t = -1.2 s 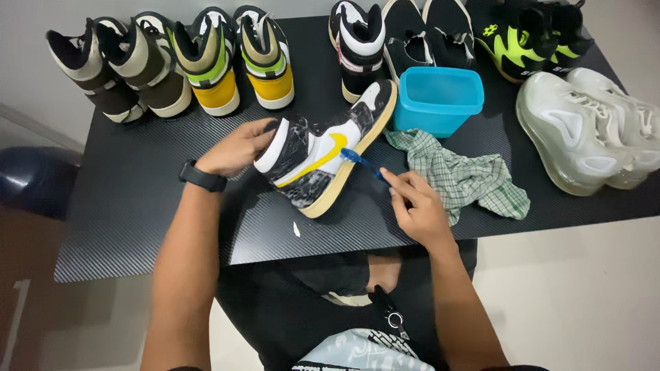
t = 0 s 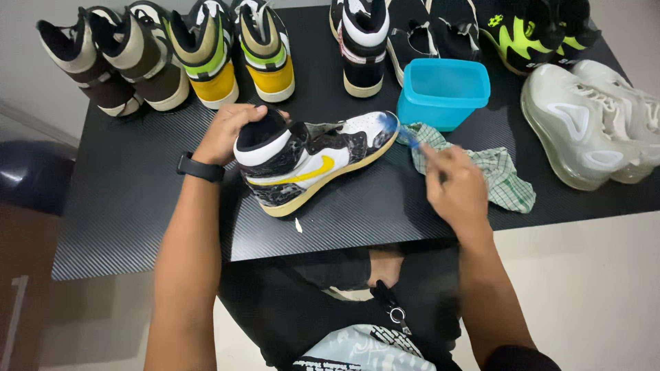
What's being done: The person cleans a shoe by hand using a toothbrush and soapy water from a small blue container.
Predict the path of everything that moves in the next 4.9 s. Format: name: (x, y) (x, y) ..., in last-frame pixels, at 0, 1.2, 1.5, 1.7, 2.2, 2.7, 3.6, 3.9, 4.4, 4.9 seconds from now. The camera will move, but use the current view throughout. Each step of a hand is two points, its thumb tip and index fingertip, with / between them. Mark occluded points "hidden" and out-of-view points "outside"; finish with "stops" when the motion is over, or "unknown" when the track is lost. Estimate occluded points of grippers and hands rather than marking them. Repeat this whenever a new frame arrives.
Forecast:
blue toothbrush: (408, 139) (390, 150) (381, 158) (377, 161) (401, 139) (403, 119) (411, 131) (402, 136) (396, 136) (371, 148)
left hand: (279, 109)/(273, 129) (258, 111)/(266, 116) (258, 109)/(267, 115) (258, 112)/(268, 119) (261, 118)/(270, 125) (262, 114)/(271, 123) (262, 112)/(267, 123) (261, 110)/(268, 120) (261, 110)/(267, 122) (263, 111)/(272, 114)
right hand: (434, 169)/(422, 154) (414, 185)/(406, 167) (409, 192)/(399, 171) (407, 194)/(395, 175) (422, 172)/(415, 155) (430, 155)/(420, 137) (432, 169)/(424, 148) (422, 176)/(414, 155) (421, 174)/(411, 157) (394, 192)/(385, 167)

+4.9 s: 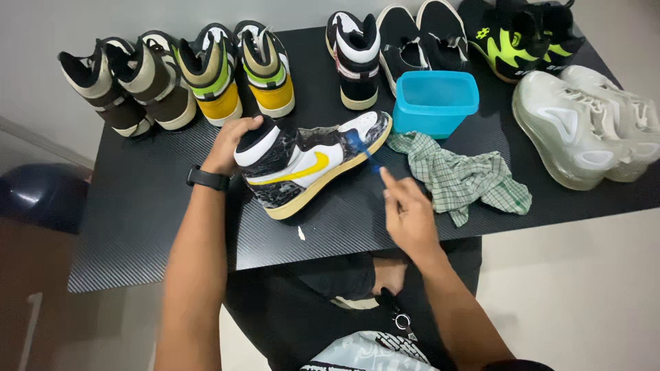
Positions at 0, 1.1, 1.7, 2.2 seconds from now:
blue toothbrush: (369, 157) (342, 167) (333, 162) (304, 185)
left hand: (266, 126)/(275, 128) (271, 129)/(279, 127) (270, 131)/(290, 137) (279, 136)/(294, 138)
right hand: (393, 197)/(384, 174) (368, 206)/(355, 183) (355, 202)/(345, 180) (345, 203)/(328, 192)

